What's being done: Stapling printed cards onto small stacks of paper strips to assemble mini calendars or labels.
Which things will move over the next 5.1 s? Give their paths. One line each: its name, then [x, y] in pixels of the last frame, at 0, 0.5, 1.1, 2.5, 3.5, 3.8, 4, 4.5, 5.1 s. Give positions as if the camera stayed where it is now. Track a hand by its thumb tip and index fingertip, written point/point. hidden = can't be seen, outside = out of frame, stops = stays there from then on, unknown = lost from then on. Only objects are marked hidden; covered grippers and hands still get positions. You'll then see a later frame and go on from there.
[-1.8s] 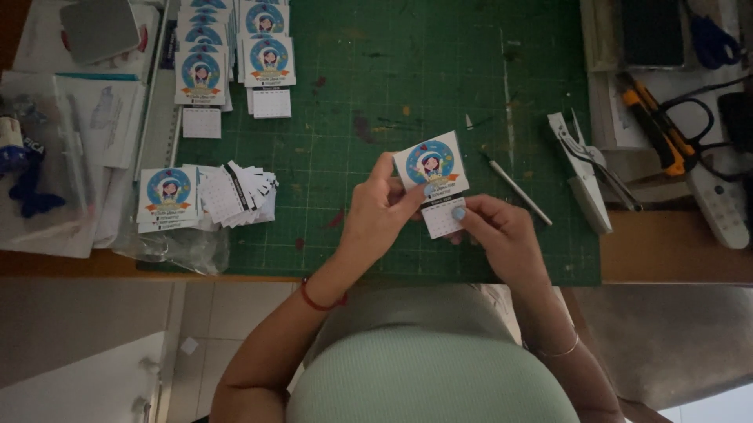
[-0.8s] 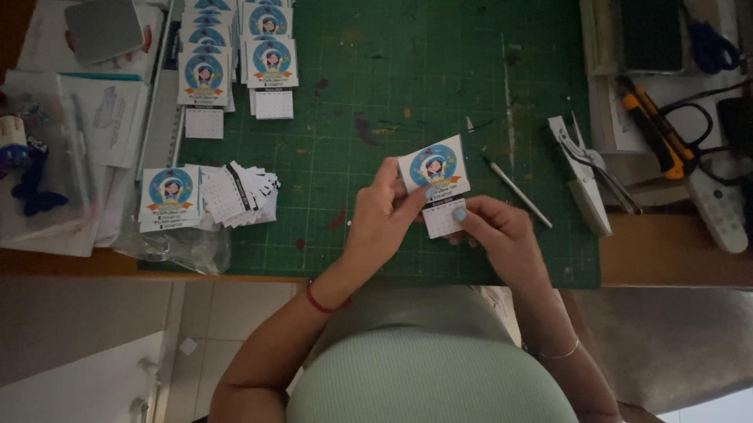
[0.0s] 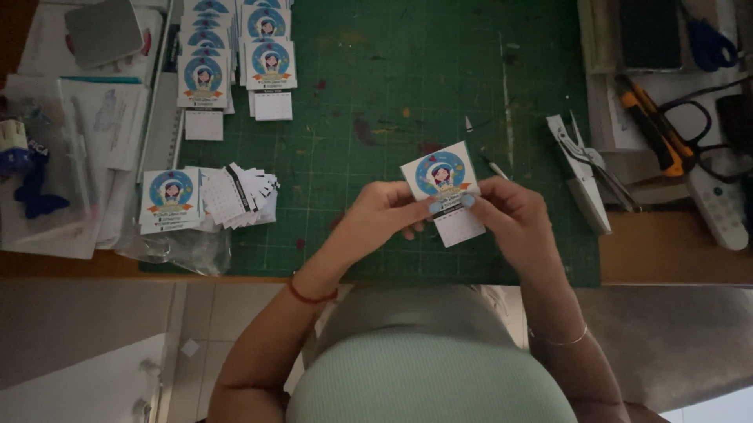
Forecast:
printed card with mini calendar pad: [446, 192] [442, 187] [445, 186] [446, 203] [427, 161] [418, 142] [415, 135] [406, 121] [422, 129]
metal plier stapler: [582, 173] [582, 173] [582, 173] [582, 173] [572, 151] [606, 174] [553, 217] [484, 217] [467, 199]
left hand: [433, 205]/[434, 206] [437, 199]/[430, 214] [438, 199]/[431, 215] [425, 207]/[425, 200] [413, 177]/[406, 185] [405, 163]/[408, 159] [408, 150]/[400, 174] [402, 140]/[399, 162] [417, 147]/[412, 166]
right hand: [466, 200]/[461, 206] [483, 190]/[470, 192] [488, 193]/[480, 189] [470, 209]/[460, 195] [568, 171]/[594, 152] [603, 195]/[583, 197] [529, 196]/[520, 198] [476, 263]/[487, 211] [461, 237]/[466, 192]

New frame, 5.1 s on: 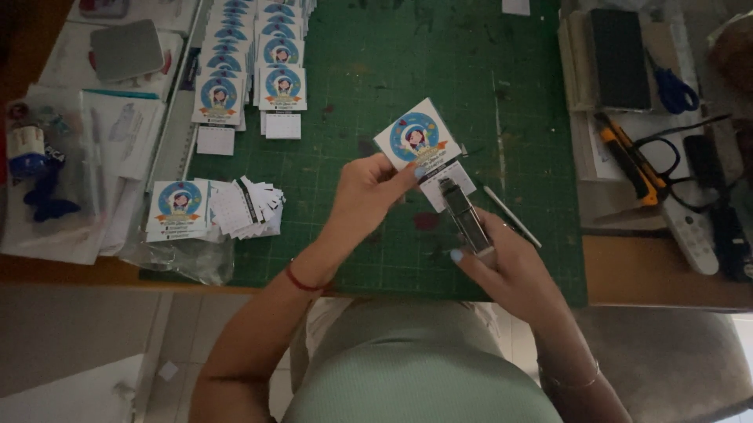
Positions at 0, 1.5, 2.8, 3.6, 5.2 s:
printed card with mini calendar pad: [425, 152] [462, 145] [387, 106] [276, 93] [284, 97]
metal plier stapler: [465, 216] [485, 201] [495, 195] [527, 194] [577, 184]
left hand: [420, 168]/[414, 185] [448, 172]/[447, 181] [374, 128]/[383, 132] [258, 105]/[264, 103] [185, 206]/[187, 172]
right hand: [458, 253]/[463, 211] [470, 228]/[475, 232] [471, 218]/[487, 208] [502, 223]/[515, 217] [564, 204]/[583, 195]

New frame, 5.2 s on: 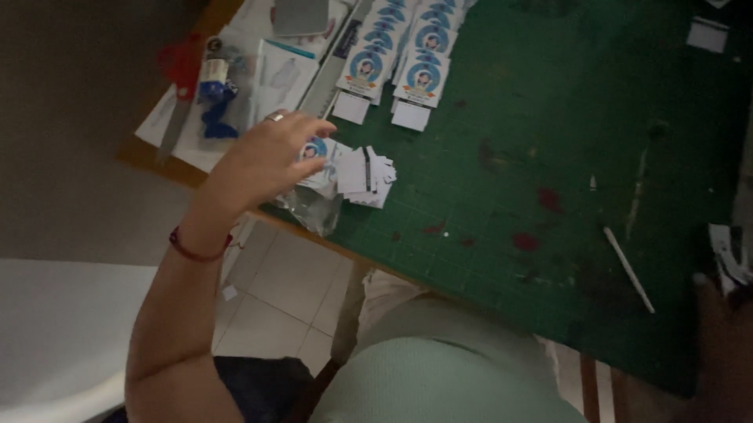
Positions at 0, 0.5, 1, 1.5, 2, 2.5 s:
metal plier stapler: [730, 261] [732, 260] [734, 258] [752, 271] stops
printed card with blue logo: [314, 159] [310, 157] [323, 100] [510, 205] [507, 219] [507, 219]
white craft knife: [628, 268] [628, 268] [628, 268] [683, 227] outside outside
left hand: [322, 161]/[332, 131] [299, 166]/[312, 131] [306, 86]/[309, 74] [505, 188]/[508, 181] [623, 87]/[610, 82] [700, 35]/[745, 12]

